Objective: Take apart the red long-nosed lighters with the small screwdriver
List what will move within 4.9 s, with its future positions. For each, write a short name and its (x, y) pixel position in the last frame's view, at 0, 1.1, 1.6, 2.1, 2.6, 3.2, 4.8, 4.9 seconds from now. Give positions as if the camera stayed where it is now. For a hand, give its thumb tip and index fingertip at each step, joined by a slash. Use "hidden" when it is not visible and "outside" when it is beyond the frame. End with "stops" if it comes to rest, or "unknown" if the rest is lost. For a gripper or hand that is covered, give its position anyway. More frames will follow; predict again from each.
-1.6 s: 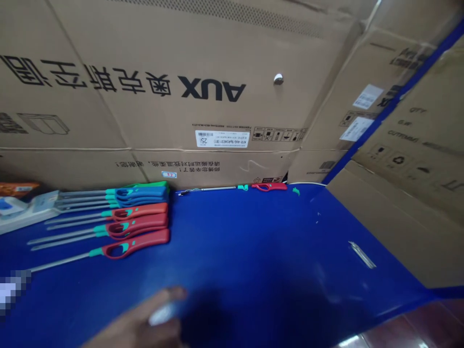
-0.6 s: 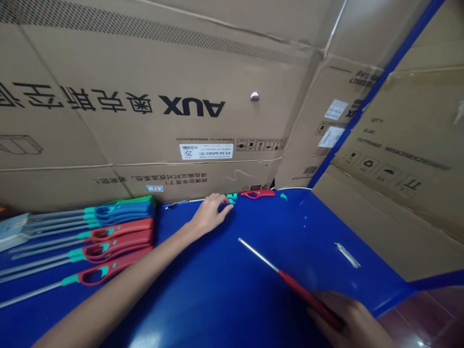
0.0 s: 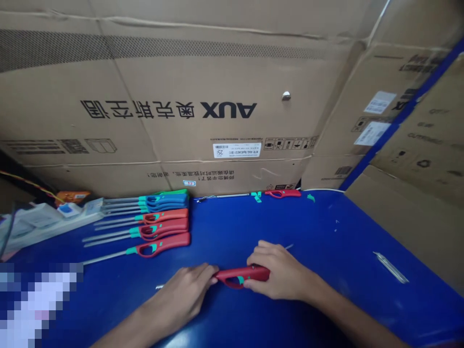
red lighter body shell: (243, 276) (241, 288) (248, 285) (252, 290) (245, 293) (245, 298) (245, 291) (245, 289)
red lighter cover shell: (244, 273) (242, 285) (265, 250) (271, 255) stops
metal lighter nozzle tube with wires: (170, 284) (204, 283) (205, 283) (187, 285) (168, 287) (167, 287) (204, 286) (202, 285)
small screwdriver: (285, 249) (275, 258) (303, 249) (294, 257) (285, 254) (290, 259) (416, 272) (392, 272)
clear lighter fuel tank: hidden hidden (260, 278) (255, 282) (246, 280) (248, 288) (388, 261) (388, 262)
green lighter trigger: (241, 280) (242, 288) (236, 286) (244, 291) (238, 293) (239, 296) (232, 290) (232, 289)
left hand: (212, 278)/(220, 279) (216, 286)/(221, 285) (213, 289)/(218, 280) (242, 282)/(246, 284) (238, 281)/(237, 289) (234, 286)/(230, 297) (204, 293)/(213, 282) (202, 289)/(211, 285)
right hand: (247, 290)/(249, 273) (236, 319)/(240, 291) (257, 265)/(256, 242) (264, 280)/(260, 282) (249, 286)/(253, 283) (261, 295)/(261, 293) (385, 263)/(399, 268) unknown

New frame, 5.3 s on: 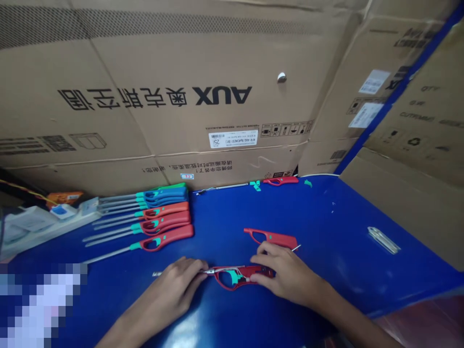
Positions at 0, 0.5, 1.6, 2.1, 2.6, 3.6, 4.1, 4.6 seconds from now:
red lighter body shell: (245, 276) (235, 258) (235, 258) (235, 260) (232, 260) (239, 270) (239, 267) (240, 270)
metal lighter nozzle tube with wires: (199, 272) (163, 255) (168, 268) (171, 273) (163, 283) (167, 279) stops
small screwdriver: (292, 251) (270, 231) (269, 240) (270, 242) (269, 246) (246, 270) (249, 265) (253, 260)
green lighter trigger: (234, 276) (229, 255) (228, 258) (232, 259) (226, 256) (226, 257) (228, 255) (231, 251)
left hand: (204, 273)/(209, 275) (208, 254)/(212, 256) (227, 262)/(227, 257) (226, 261)/(225, 260) (225, 263)/(223, 263) (228, 267)/(231, 256) (226, 266)/(230, 260) (226, 266)/(231, 249)
right hand: (252, 275)/(248, 266) (237, 263)/(239, 259) (239, 259)/(237, 262) (240, 262)/(236, 263) (238, 265)/(233, 261) (235, 270)/(230, 270) (235, 268)/(229, 257) (243, 255)/(236, 250)

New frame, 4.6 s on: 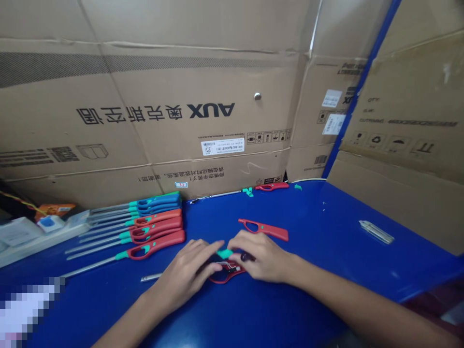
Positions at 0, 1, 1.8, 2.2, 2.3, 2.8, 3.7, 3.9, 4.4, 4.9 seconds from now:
red lighter body shell: (233, 270) (238, 264) (226, 259) (230, 258) (230, 258) (230, 258) (215, 259) (217, 257) (216, 255) (229, 253)
red lighter cover shell: (265, 229) (265, 229) (265, 229) (265, 229) (265, 229) (265, 229) (265, 229) (265, 229) (262, 232) (248, 236)
metal lighter nozzle tube with wires: (155, 276) (193, 265) (193, 264) (179, 216) (173, 230) (201, 224) hidden hidden (220, 196) (220, 196)
small screwdriver: (246, 257) (279, 192) (240, 250) (252, 229) (249, 231) (221, 225) hidden hidden (261, 217) (252, 224)
green lighter trigger: (225, 253) (303, 186) stops
left hand: (218, 264)/(223, 247) (198, 265)/(198, 269) (197, 263)/(197, 266) (179, 232)/(179, 232) (174, 223)/(171, 224) (193, 229)/(193, 223) (212, 272)/(214, 264) (211, 274)/(218, 260) (200, 262)/(207, 253) (214, 268)/(214, 239)
right hand: (235, 252)/(229, 248) (269, 201)/(270, 200) (231, 255)/(232, 256) (234, 232)/(234, 220) (231, 233)/(231, 229) (213, 225)/(208, 223) unknown

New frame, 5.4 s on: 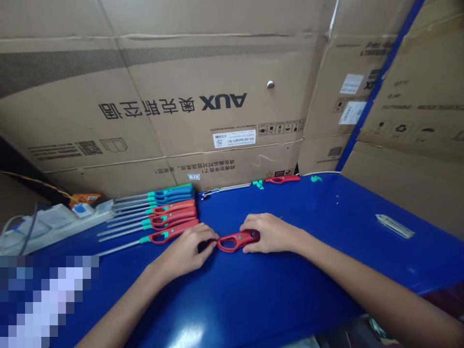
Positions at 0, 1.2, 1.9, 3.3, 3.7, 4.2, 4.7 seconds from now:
red lighter body shell: (239, 243) (238, 242) (238, 241) (238, 240) (239, 241) (235, 231) (236, 238)
red lighter cover shell: (239, 239) (238, 239) (238, 238) (238, 237) (239, 238) (235, 229) (236, 236)
small screwdriver: (254, 235) (260, 231) (260, 232) (259, 230) (259, 231) (259, 226) (258, 230)
left hand: (216, 242)/(222, 243) (210, 244)/(216, 243) (213, 244)/(218, 244) (213, 243)/(217, 244) (213, 244)/(216, 246) (213, 242)/(218, 232) (223, 249)/(225, 245)
right hand: (244, 252)/(239, 235) (251, 247)/(247, 235) (256, 245)/(247, 235) (252, 243)/(246, 233) (254, 245)/(247, 234) (253, 233)/(244, 230) (255, 245)/(245, 235)

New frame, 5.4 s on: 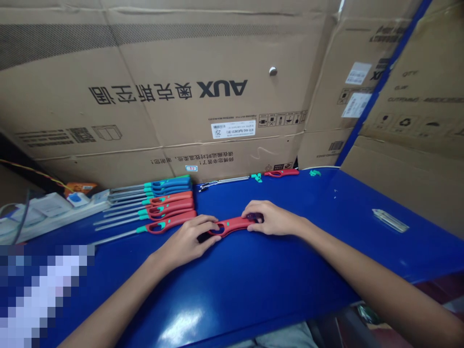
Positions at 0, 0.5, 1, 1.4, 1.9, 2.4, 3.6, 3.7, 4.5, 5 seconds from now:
red lighter body shell: (232, 226) (232, 227) (233, 226) (233, 227) (233, 226) (233, 228) (231, 219) (234, 221) (221, 199) (251, 188)
red lighter cover shell: (232, 224) (232, 225) (233, 225) (233, 225) (233, 224) (233, 226) (231, 217) (234, 219) (221, 197) (251, 186)
small screwdriver: (256, 217) (256, 219) (257, 218) (257, 218) (257, 219) (257, 219) hidden hidden hidden (239, 227)
left hand: (219, 237)/(223, 231) (218, 237)/(222, 233) (218, 236)/(222, 234) (219, 236)/(222, 235) (219, 238)/(222, 237) (218, 240)/(222, 241) (204, 222)/(213, 225) (208, 224)/(215, 225) (202, 213)/(206, 209) (216, 225)/(215, 202)
right hand: (248, 229)/(243, 221) (248, 232)/(242, 222) (249, 229)/(243, 220) (250, 228)/(242, 219) (250, 228)/(243, 221) (249, 232)/(244, 224) (246, 217)/(244, 217) (245, 222)/(242, 217) (230, 243)/(232, 233) (253, 199)/(246, 198)

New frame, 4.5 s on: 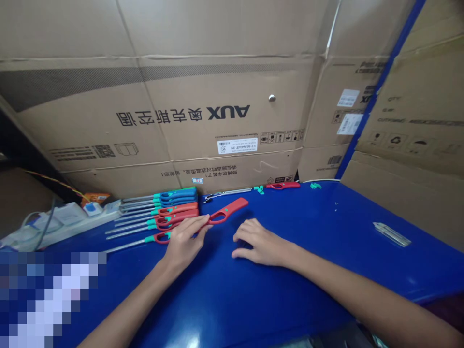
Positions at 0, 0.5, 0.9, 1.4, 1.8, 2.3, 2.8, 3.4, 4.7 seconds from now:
red lighter body shell: (228, 211) (254, 200) (282, 185) (280, 186) (279, 186) (284, 185) stops
red lighter cover shell: (228, 209) (254, 198) (282, 183) (280, 184) (279, 184) (284, 183) stops
small screwdriver: hidden (243, 238) (243, 238) (243, 238) (243, 238) (242, 242) (264, 203) (257, 217) (252, 219)
red long-nosed lighter: (167, 236) (167, 236) (167, 236) (167, 236) (173, 233) (179, 233) (222, 242) (231, 252) (247, 249)
left hand: (208, 224)/(212, 220) (221, 236)/(221, 213) (224, 243)/(230, 234) (223, 240)/(229, 237) (193, 231)/(190, 229) (183, 236)/(183, 233) (215, 253)/(217, 242) (230, 260)/(231, 251) (255, 257)/(253, 242)
right hand: (235, 253)/(236, 244) (256, 211)/(249, 209) (280, 192)/(280, 187) (282, 189)/(279, 186) (280, 191)/(275, 188) (251, 249)/(237, 241) (259, 204)/(263, 203) (253, 212)/(259, 209) (248, 223)/(241, 211)

